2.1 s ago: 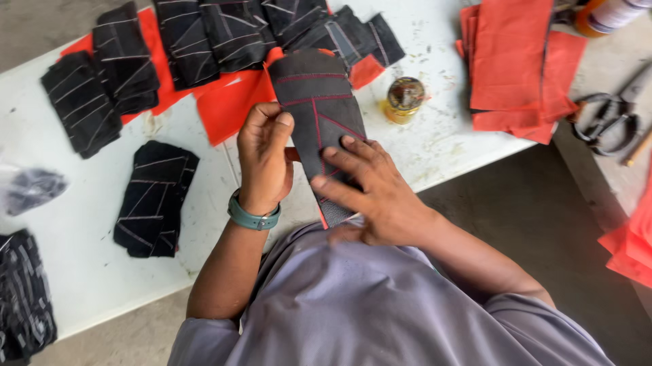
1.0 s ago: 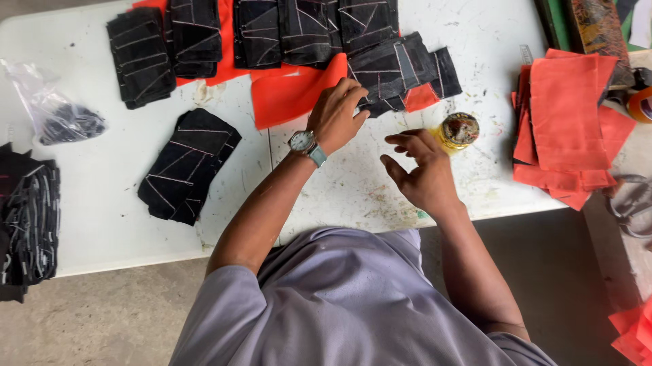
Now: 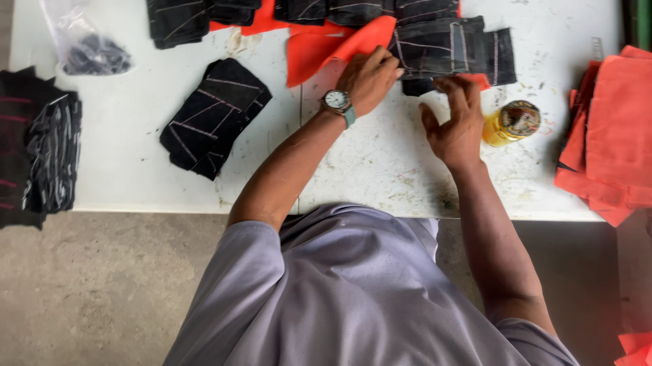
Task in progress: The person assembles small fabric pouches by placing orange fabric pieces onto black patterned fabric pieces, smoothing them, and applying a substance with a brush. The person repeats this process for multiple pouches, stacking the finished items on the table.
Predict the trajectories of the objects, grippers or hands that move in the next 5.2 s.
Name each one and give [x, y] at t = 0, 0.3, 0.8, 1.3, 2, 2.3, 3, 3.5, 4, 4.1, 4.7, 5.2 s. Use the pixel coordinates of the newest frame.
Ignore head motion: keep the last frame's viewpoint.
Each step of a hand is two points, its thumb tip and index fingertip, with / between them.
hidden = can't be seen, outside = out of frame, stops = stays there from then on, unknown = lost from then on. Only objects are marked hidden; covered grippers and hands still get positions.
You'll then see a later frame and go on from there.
black patterned fabric piece: [438, 48] [434, 43] [436, 37] outside [527, 7] [470, 41] [405, 168] stops
orange fabric piece: [334, 48] [337, 48] [336, 47] [338, 45] [351, 44] [348, 63] [350, 60] [348, 62] [269, 5] [284, 9] [334, 88] [345, 126]
orange fabric piece: [334, 48] [337, 48] [336, 47] [338, 45] [351, 44] [348, 63] [350, 60] [348, 62] [269, 5] [284, 9] [334, 88] [345, 126]
yellow glue jar: [510, 123] [510, 123] [510, 123] [510, 123] [510, 123] [510, 123] [531, 104] stops
left hand: [400, 71]/[389, 71] [398, 81]/[388, 44] [407, 69]/[384, 22] [391, 70]/[383, 44] [394, 67]/[389, 57] [420, 75]/[422, 47] [363, 100]/[360, 73] [306, 65]/[294, 60] outside [265, 17]/[262, 4] [364, 144]/[363, 120] [333, 75]/[334, 87]
right hand: [425, 108]/[439, 81] [442, 65]/[444, 56] [440, 54]/[440, 46] outside outside [496, 46]/[490, 41] [505, 111]/[569, 77] [408, 108]/[422, 74] [394, 106]/[408, 71] [391, 106]/[409, 65] [397, 108]/[406, 79] [377, 112]/[381, 91]

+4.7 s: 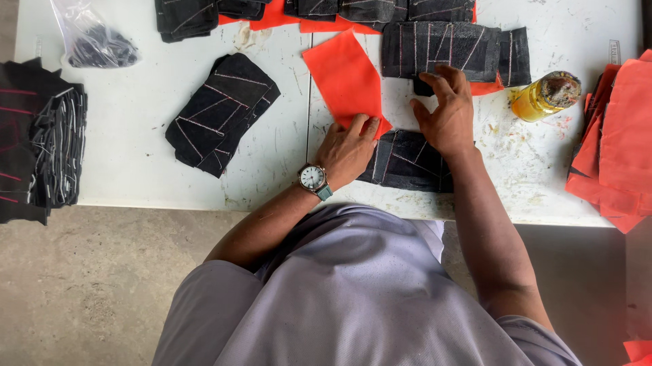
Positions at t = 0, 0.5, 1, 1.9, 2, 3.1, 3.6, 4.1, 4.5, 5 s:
orange fabric piece: [346, 81] [358, 125] [371, 117] [380, 144] [377, 141] [369, 121] [382, 116] [378, 109] [375, 108] [389, 129]
orange fabric piece: [346, 81] [358, 126] [372, 117] [382, 146] [379, 142] [370, 122] [377, 119] [377, 110] [374, 108] [367, 141]
left hand: [375, 142]/[376, 117] [349, 72]/[349, 84] [358, 95]/[355, 82] [405, 120]/[392, 109] [401, 122]/[384, 110] [359, 91]/[346, 73] [399, 121]/[392, 114] [387, 131]/[381, 124] [382, 132]/[375, 130] [377, 122]/[379, 120]
right hand: [412, 105]/[424, 75] [392, 112]/[398, 89] [395, 111]/[407, 86] [439, 104]/[425, 96] [435, 109]/[427, 93] [415, 129]/[421, 99] [402, 131]/[413, 98] [390, 137]/[398, 105] [390, 137]/[396, 109] [411, 121]/[416, 104]

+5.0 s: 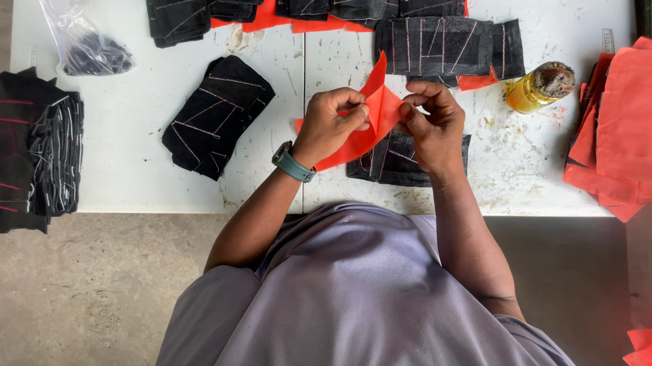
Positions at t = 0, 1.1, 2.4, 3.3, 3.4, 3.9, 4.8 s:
orange fabric piece: [381, 114] [410, 158] [429, 135] [415, 139] [416, 132] [412, 143] [425, 131]
orange fabric piece: [359, 127] [219, 29] [308, 83] stops
left hand: [368, 107]/[370, 106] [325, 53]/[320, 48] [418, 112]/[429, 116] [410, 119]/[395, 134] [408, 116]/[392, 134] [410, 127]/[406, 114] [381, 122]/[394, 128]
right hand: [403, 105]/[408, 88] [470, 121]/[480, 113] [499, 108]/[513, 70] [464, 115]/[480, 83] [468, 112]/[478, 83] [460, 117]/[469, 87] [459, 143]/[461, 131]

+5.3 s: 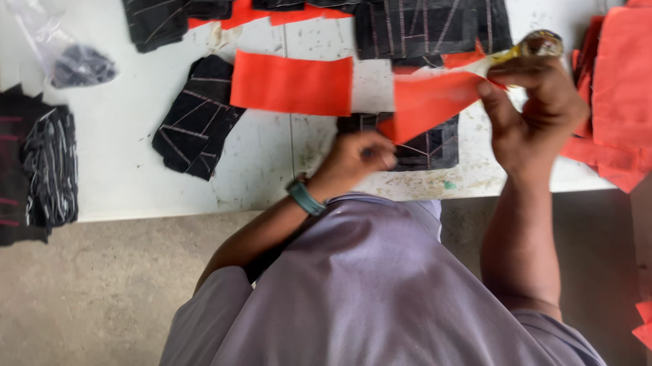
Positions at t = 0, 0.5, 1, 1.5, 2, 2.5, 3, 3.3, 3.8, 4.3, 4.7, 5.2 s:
black patterned fabric piece: [410, 147] [410, 147] [410, 147] [410, 147] [410, 147] [410, 147] [423, 153] [421, 151] [419, 148] [408, 160] [420, 118] [436, 133]
orange fabric piece: [433, 100] [415, 139] [401, 123] [399, 148] [359, 183] [336, 73] [266, 110] [252, 112] [252, 125] [252, 126] [282, 93] [367, 96]
left hand: [391, 156]/[391, 145] [401, 160]/[418, 153] [378, 121]/[389, 119] [398, 144]/[407, 137] [334, 174]/[348, 159] [312, 90]/[318, 80] [242, 100]/[244, 98] [240, 111]/[240, 104] [239, 125]/[241, 117] [244, 120]/[245, 110] [271, 90]/[279, 76] [341, 78]/[366, 64]
right hand: [477, 89]/[493, 87] [436, 140]/[441, 137] [414, 180]/[448, 128] [460, 111]/[421, 107] [409, 178]/[375, 172] [456, 127]/[462, 98] [463, 188]/[458, 169] [431, 215]/[435, 205] [391, 155]/[361, 139] [406, 143]/[415, 123] [391, 155]/[392, 123] [426, 127]/[391, 119]

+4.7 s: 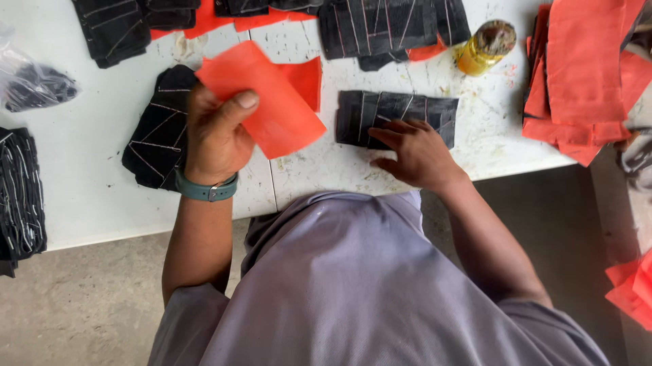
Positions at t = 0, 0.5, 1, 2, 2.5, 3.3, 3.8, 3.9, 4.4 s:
black patterned fabric piece: [397, 117] [412, 127] stops
orange fabric piece: [263, 99] [346, 100] [403, 94] [399, 88] [391, 128] [396, 126] stops
left hand: [251, 96]/[259, 82] [320, 82]/[343, 69] [350, 120]/[355, 105] [330, 109]/[334, 100] [340, 137]/[326, 118] stops
right hand: [373, 157]/[372, 126] [404, 128]/[370, 122] [455, 117]/[456, 110] [464, 115]/[477, 92] [442, 146]/[460, 127] [445, 143]/[468, 121] stops

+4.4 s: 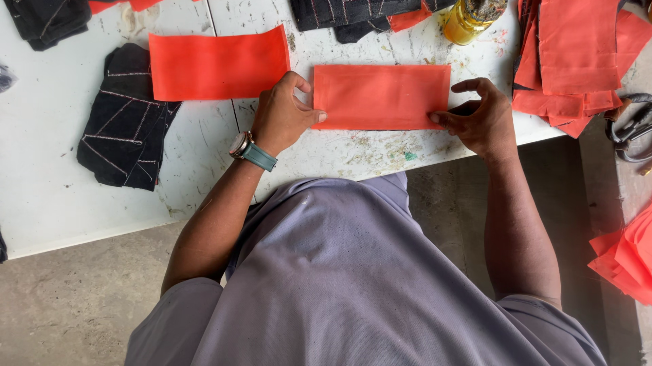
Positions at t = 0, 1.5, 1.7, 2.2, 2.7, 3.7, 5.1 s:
orange fabric piece: [381, 97] [382, 96] [386, 96] [356, 108] [364, 122] [372, 105] [379, 100]
left hand: [323, 114]/[306, 91] [348, 142]/[366, 111] [317, 138]/[332, 115] [297, 138]/[301, 120] [353, 112]/[349, 95] [347, 81]/[333, 80] [318, 90]/[309, 88]
right hand: [433, 116]/[458, 91] [419, 154]/[388, 122] [454, 152]/[425, 121] [392, 95]/[384, 63] [379, 105]/[379, 87] [384, 80]/[393, 62] [352, 110]/[347, 94]

